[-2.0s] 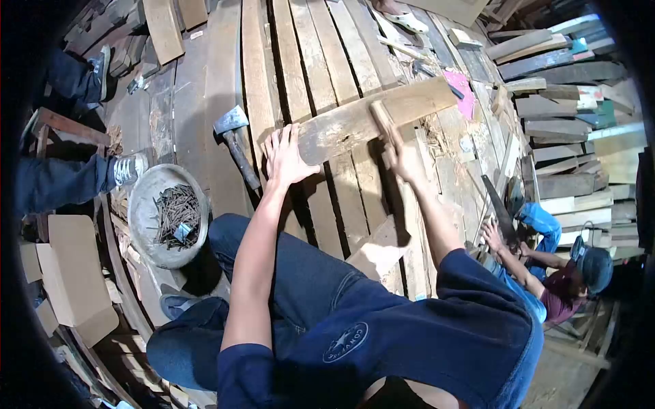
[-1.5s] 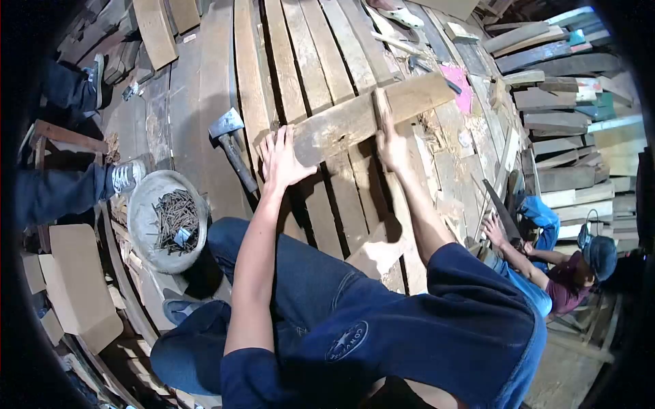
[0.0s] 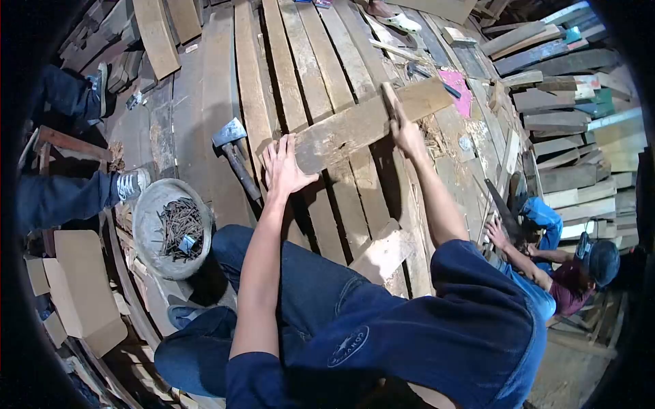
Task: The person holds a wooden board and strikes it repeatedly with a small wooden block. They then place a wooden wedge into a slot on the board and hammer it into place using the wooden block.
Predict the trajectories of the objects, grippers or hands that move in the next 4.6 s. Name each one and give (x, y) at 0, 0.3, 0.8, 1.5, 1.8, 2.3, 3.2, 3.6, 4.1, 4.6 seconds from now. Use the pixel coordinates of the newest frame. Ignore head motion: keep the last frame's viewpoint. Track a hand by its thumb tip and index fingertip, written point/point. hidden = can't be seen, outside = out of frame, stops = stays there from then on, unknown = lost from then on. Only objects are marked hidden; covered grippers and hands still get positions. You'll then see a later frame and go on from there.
small wooden block-like brush: (393, 105) (361, 127) (387, 114) (372, 136) (410, 107) (392, 121) (374, 119) (367, 139) (370, 130) (371, 130)
right hand: (390, 123)/(395, 100) (373, 147)/(368, 120) (390, 132)/(392, 107) (383, 155)/(385, 127) (405, 122)/(414, 103) (389, 140)/(399, 116) (372, 137)/(383, 115) (367, 163)/(378, 138) (369, 152)/(382, 128) (371, 153)/(384, 127)

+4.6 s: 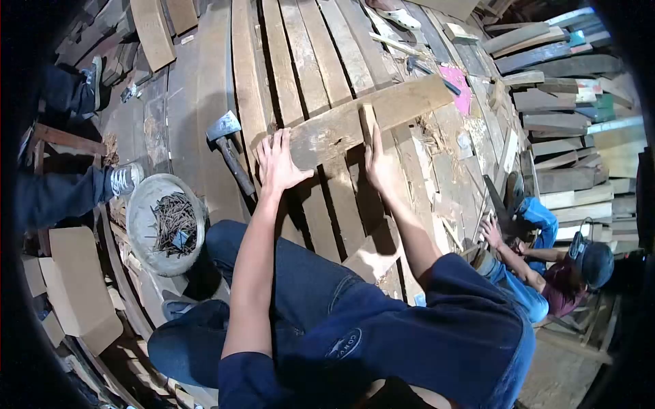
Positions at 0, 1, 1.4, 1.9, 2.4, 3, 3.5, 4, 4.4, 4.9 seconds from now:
long wooden board: (357, 119) (360, 117) (362, 117) (360, 120) (365, 120) (373, 124) (370, 142) stops
small wooden block-like brush: (368, 127) (409, 101) (414, 100) (445, 101) (427, 166) (457, 200) (442, 184) (423, 175) (414, 169) (336, 167)
left hand: (307, 171)/(287, 130) (308, 171)/(288, 128) (309, 171)/(289, 128) (310, 171)/(290, 128) (309, 174)/(288, 127) (301, 155)/(301, 125) (317, 181)/(301, 153) (313, 164)/(294, 135) stops
right hand: (368, 149)/(382, 124) (407, 113)/(415, 97) (413, 115)/(420, 96) (440, 110)/(449, 102) (419, 177)/(427, 177) (449, 204)/(454, 208) (433, 193)/(436, 195) (421, 179)/(413, 179) (423, 151)/(418, 150) (350, 146)/(340, 145)

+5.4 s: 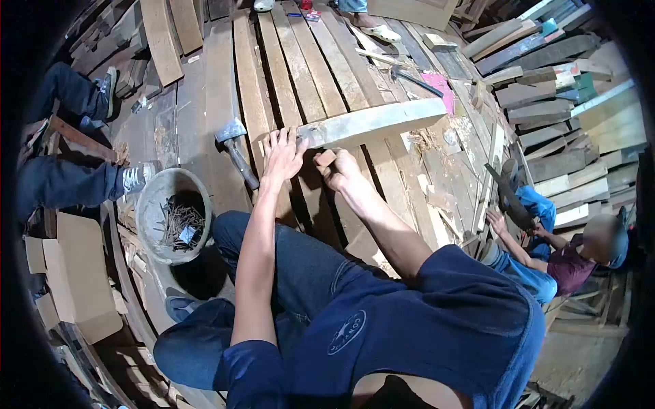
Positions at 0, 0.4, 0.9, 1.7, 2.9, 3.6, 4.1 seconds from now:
long wooden board: (356, 126) (356, 125) (358, 127) (361, 120) (338, 112) (325, 121) (323, 122)
small wooden block-like brush: (326, 161) (332, 164) (407, 123) (393, 140) (388, 125) (362, 106) (370, 105)
left hand: (305, 142)/(293, 128) (304, 142)/(293, 127) (306, 145)/(292, 129) (312, 155)/(291, 131) (295, 161)/(269, 121) (277, 174)/(258, 135) (281, 173)/(257, 136)
right hand: (338, 142)/(327, 140) (342, 144)/(334, 145) (412, 117)/(407, 113) (401, 122)/(394, 120) (387, 134)/(381, 134) (364, 127)/(368, 104) (363, 125)/(371, 103)

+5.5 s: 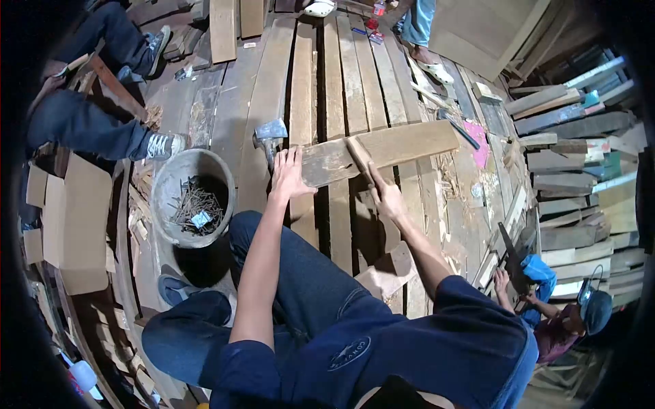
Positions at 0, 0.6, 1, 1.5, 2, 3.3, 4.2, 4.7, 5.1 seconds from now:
small wooden block-like brush: (361, 160) (345, 168) (360, 156) (361, 167) (371, 153) (377, 143) (387, 141) (345, 144) (339, 144)
right hand: (372, 187)/(374, 160) (359, 196)/(364, 166) (362, 184)/(370, 158) (376, 196)/(374, 172) (380, 178)/(385, 153) (383, 165)/(386, 144) (386, 164)/(394, 142) (352, 165)/(355, 148) (349, 165)/(347, 155)

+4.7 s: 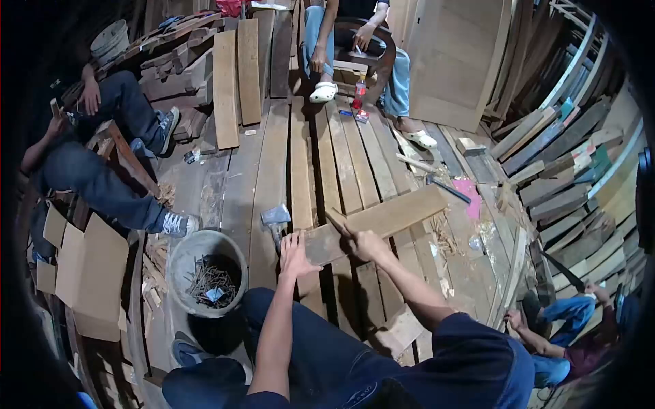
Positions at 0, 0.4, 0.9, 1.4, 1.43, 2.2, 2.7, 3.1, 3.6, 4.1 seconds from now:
small wooden block-like brush: (342, 224) (336, 224) (362, 215) (360, 213) (351, 217) (417, 199) (401, 201) (409, 195) (386, 199) (410, 186)
right hand: (350, 242)/(351, 226) (346, 242)/(345, 234) (364, 233)/(368, 233) (371, 228)/(365, 218) (369, 231)/(363, 220) (415, 216)/(419, 202) (406, 214)/(408, 211) (414, 207)/(410, 196) (400, 206)/(400, 208) (413, 194)/(414, 194)

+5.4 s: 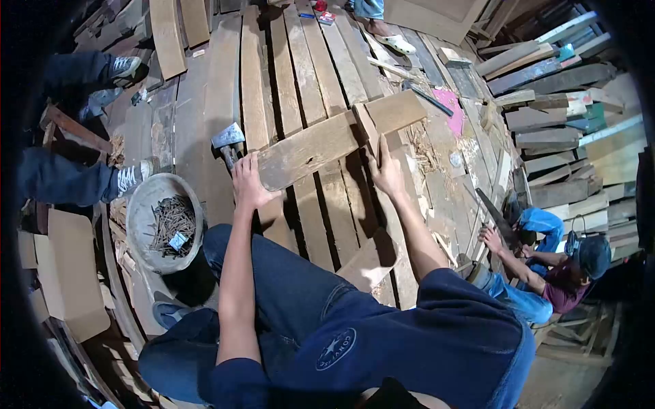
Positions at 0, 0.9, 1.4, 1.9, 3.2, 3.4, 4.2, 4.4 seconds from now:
small wooden block-like brush: (367, 127) (384, 136) (371, 133) (370, 139) (387, 127) (428, 112) (416, 112) (426, 112)
right hand: (371, 158)/(385, 133) (379, 159)/(389, 162) (365, 160)/(377, 160) (383, 160)/(393, 154) (395, 148)/(404, 144) (416, 125)/(419, 135) (409, 125)/(413, 136) (420, 121)/(420, 136)

